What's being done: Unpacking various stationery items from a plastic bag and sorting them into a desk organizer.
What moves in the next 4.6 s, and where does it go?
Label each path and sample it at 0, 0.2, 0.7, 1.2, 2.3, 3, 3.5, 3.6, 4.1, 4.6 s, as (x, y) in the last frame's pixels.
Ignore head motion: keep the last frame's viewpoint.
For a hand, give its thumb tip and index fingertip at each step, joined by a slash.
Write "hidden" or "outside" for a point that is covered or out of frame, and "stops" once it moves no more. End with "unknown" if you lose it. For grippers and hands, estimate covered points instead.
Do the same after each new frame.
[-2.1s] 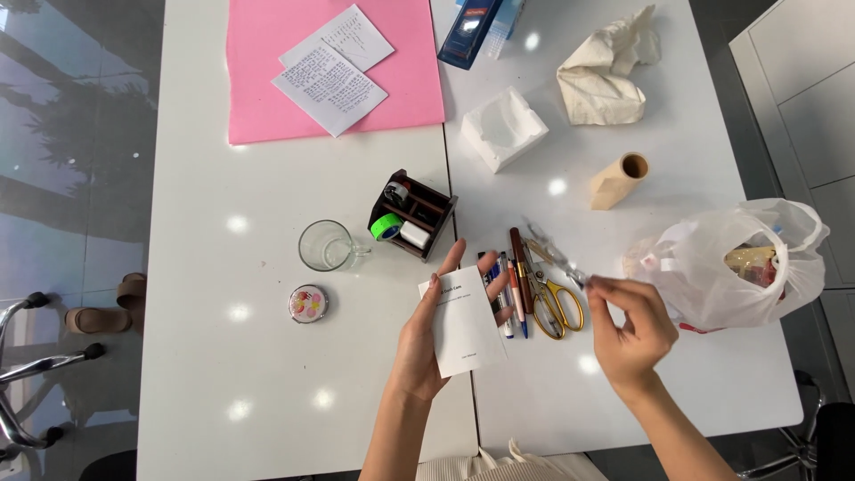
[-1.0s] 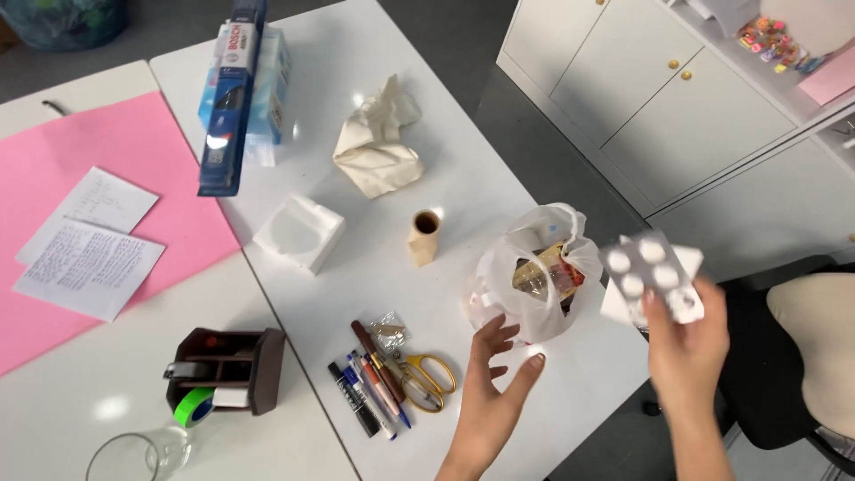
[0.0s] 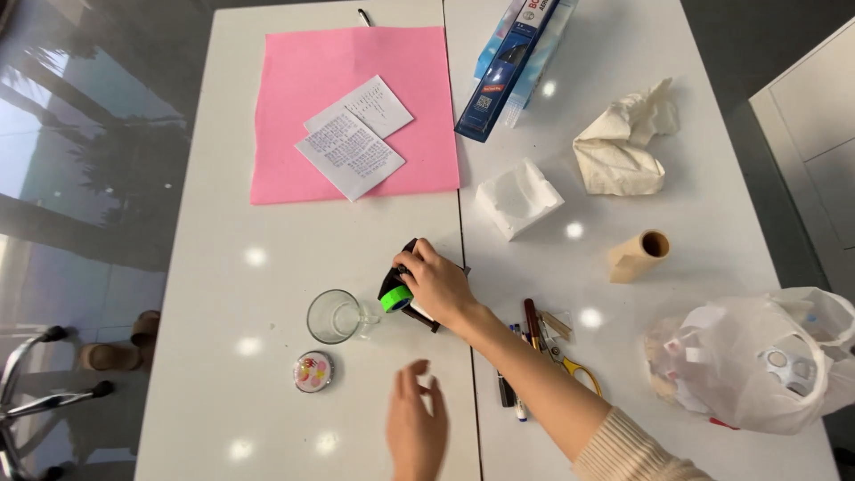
dark wooden desk organizer: (419, 286) (419, 286) (419, 286) (419, 286) (419, 286) (432, 279) (431, 281) (429, 279) (438, 284) (437, 299)
silver and black utility knife: (405, 269) (467, 252) (627, 356) hidden (598, 353) stops
green tape roll: (395, 298) (395, 298) (410, 333) (460, 399) stops
small yellow tube with red cap: hidden hidden (419, 250) (419, 250) (419, 250) (419, 250) (465, 255) (474, 256) (526, 261) (546, 287)
left hand: (433, 379)/(429, 362) (403, 328)/(388, 300) (409, 341)/(401, 327) (444, 406)/(446, 390) (436, 338)/(411, 327) (443, 295)/(397, 280) (442, 297)/(397, 281) (444, 304)/(400, 283) (448, 308)/(413, 291) (456, 323)/(406, 304)
right hand: (407, 271)/(399, 261) (494, 262)/(497, 242) (636, 390)/(641, 387) (535, 299)/(533, 289) (792, 324)/(798, 315) (489, 251)/(477, 237) (432, 242)/(425, 245) (433, 249)/(426, 244) (531, 270)/(532, 260) (546, 295)/(549, 278)

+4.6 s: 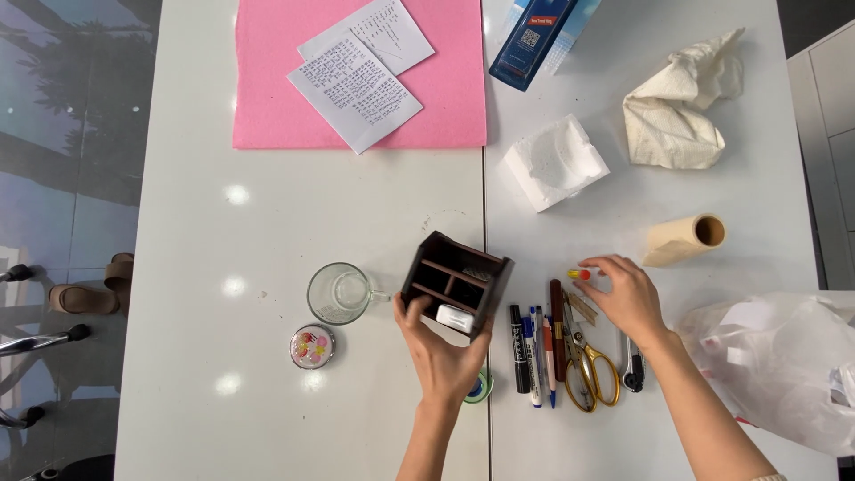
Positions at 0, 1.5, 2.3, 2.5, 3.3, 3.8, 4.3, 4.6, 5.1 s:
dark wooden desk organizer: (456, 283) (527, 289) (578, 407) (553, 410) (397, 417) (389, 385) stops
white plastic case with blue label: (454, 318) (454, 318) (454, 318) (454, 318) (454, 318) (466, 307) (487, 324) (495, 380) outside
left hand: (485, 320)/(427, 298) (455, 292)/(475, 312) (497, 420)/(530, 387) (469, 418)/(563, 426) outside/(355, 454) (406, 426)/(370, 435) (412, 410)/(363, 421) (443, 465)/(405, 444) (558, 475)/outside
right hand: (579, 284)/(583, 264) (551, 248)/(547, 242) (691, 393)/(642, 353) (617, 459)/(615, 399) (569, 435)/(564, 404) (472, 325)/(468, 288) (513, 315)/(505, 286) (522, 368)/(516, 327) (607, 442)/(586, 453)

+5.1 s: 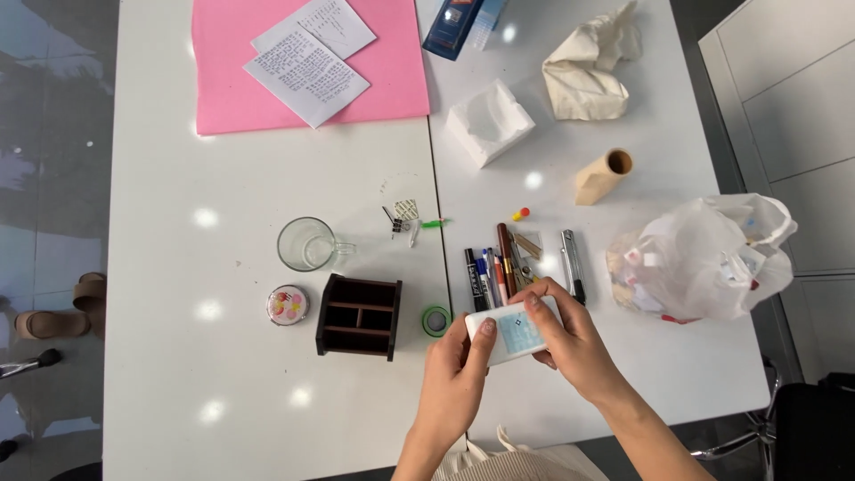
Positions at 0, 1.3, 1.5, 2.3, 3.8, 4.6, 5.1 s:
white plastic case with blue label: (513, 330) (582, 375) (563, 364) (780, 257) (736, 264) stops
small green plastic piece: (433, 223) (433, 223) (433, 223) (433, 223) (497, 232) hidden hidden
left hand: (490, 324)/(485, 355) (560, 381)/(572, 364) (575, 377)/(551, 346) (582, 370)/(552, 319) (477, 382)/(470, 360) (485, 411)/(477, 379) (491, 401)/(487, 372)
right hand: (528, 297)/(516, 314) (585, 303)/(559, 331) (593, 306)/(563, 327) (793, 251)/(792, 245) (500, 232)/(488, 223) (714, 264)/(722, 250) (431, 244)/(426, 227)

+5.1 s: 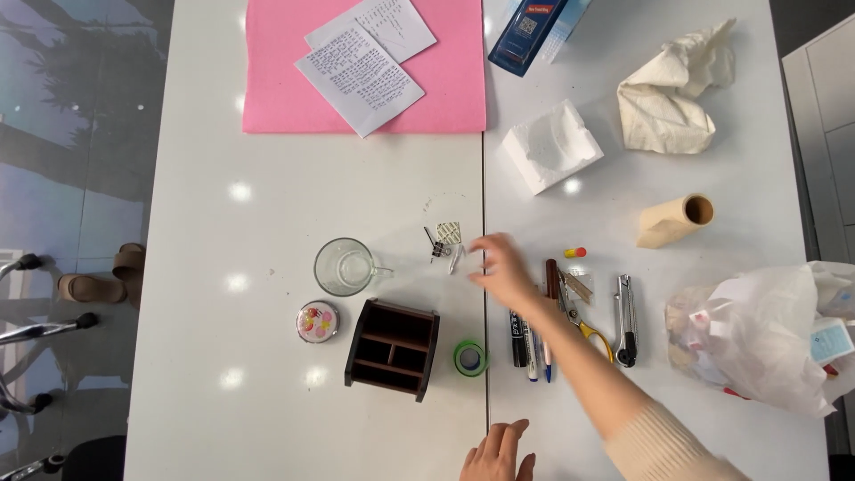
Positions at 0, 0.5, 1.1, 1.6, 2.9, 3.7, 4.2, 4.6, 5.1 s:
dark wooden desk organizer: (393, 349) (393, 349) (393, 349) (393, 349) (393, 349) (392, 372) (318, 458) (384, 384) (399, 365)
small white plastic stick: (456, 259) (536, 285) hidden hidden hidden hidden hidden hidden hidden
small patterned square packet: (449, 232) (449, 232) (449, 232) (449, 232) (449, 249) (446, 411) (494, 457) (512, 417) (512, 417)
left hand: (525, 459)/(523, 426) (507, 406)/(511, 386) (444, 271)/(447, 264) (743, 462)/(733, 435) (455, 463)/(443, 451) (422, 410)/(332, 406) outside (416, 427)/(327, 420) outside
right hand: (476, 278)/(473, 258) (543, 290)/(540, 278) outside (759, 401)/(731, 399) (459, 255)/(461, 251) (461, 433)/(460, 428) (503, 466)/(498, 462) (538, 419)/(542, 400) (649, 309)/(650, 302)

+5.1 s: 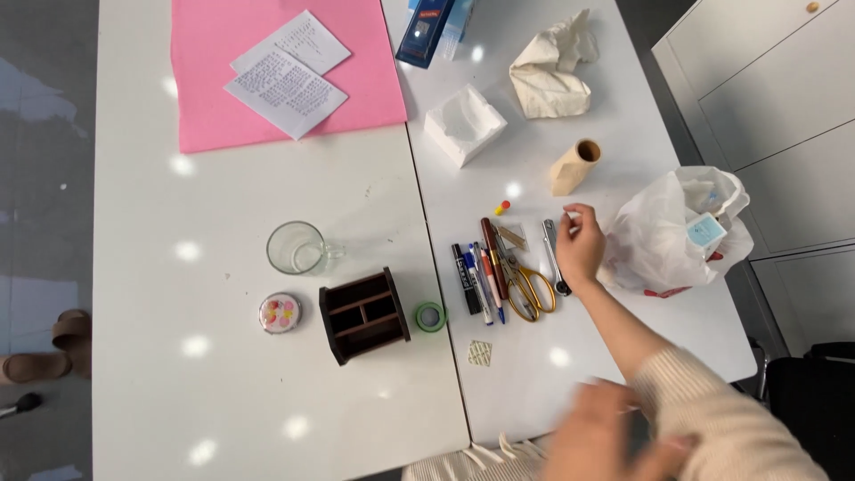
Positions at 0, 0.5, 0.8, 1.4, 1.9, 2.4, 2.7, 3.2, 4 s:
slim gray pen: (502, 258) (505, 248) (487, 252) (335, 326) (332, 317) stops
orange and white pen: (490, 277) (490, 277) (490, 277) (490, 277) (486, 269) (378, 289) (351, 303) (779, 210) (703, 212)
left hand: (648, 418)/(609, 395) (615, 437)/(608, 435) (367, 385)/(349, 370) (347, 329)/(333, 323) (351, 323)/(308, 314) (342, 332)/(317, 313) (337, 336)/(314, 317) (343, 341)/(312, 321) (338, 345)/(300, 328)
right hand: (564, 218)/(564, 212) (505, 274)/(510, 268) (486, 254)/(489, 229) (351, 322)/(342, 297) (481, 279)/(489, 276) (381, 293)/(376, 291) (352, 307)/(348, 305) (755, 216)/(766, 210) (590, 233)/(580, 228)

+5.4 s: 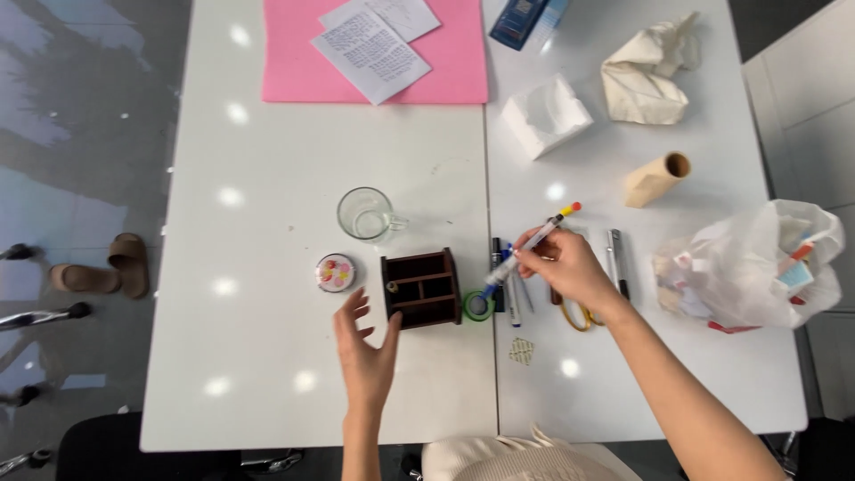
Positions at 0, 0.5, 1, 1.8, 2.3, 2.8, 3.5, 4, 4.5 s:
clear pen with blue grip: (521, 254) (405, 291) (396, 287) stops
thin ballpoint pen with blue cap: (524, 289) (524, 289) (524, 289) (449, 271) (427, 279) (397, 301) stops
black permanent marker: (497, 274) (497, 274) (497, 274) (497, 274) (497, 274) (497, 260) (494, 284) (453, 312) (465, 281)
white marker with blue cap: (512, 293) (512, 293) (512, 293) (512, 293) (512, 293) (510, 295) (507, 301) (525, 327) (474, 285)
left hand: (394, 317)/(363, 291) (407, 310)/(381, 275) (416, 305)/(388, 268) (401, 287)/(406, 279) (402, 293)/(395, 273) (423, 294)/(397, 258) (455, 330)/(415, 278) (440, 342)/(434, 327) (412, 331)/(385, 299)
right hand: (515, 255)/(513, 252) (401, 298)/(393, 291) (423, 295)/(412, 266) (453, 271)/(446, 268) (429, 282)/(427, 279) (489, 272)/(499, 256) (477, 293)/(488, 286) (486, 338)/(487, 270) (453, 297)/(441, 281)

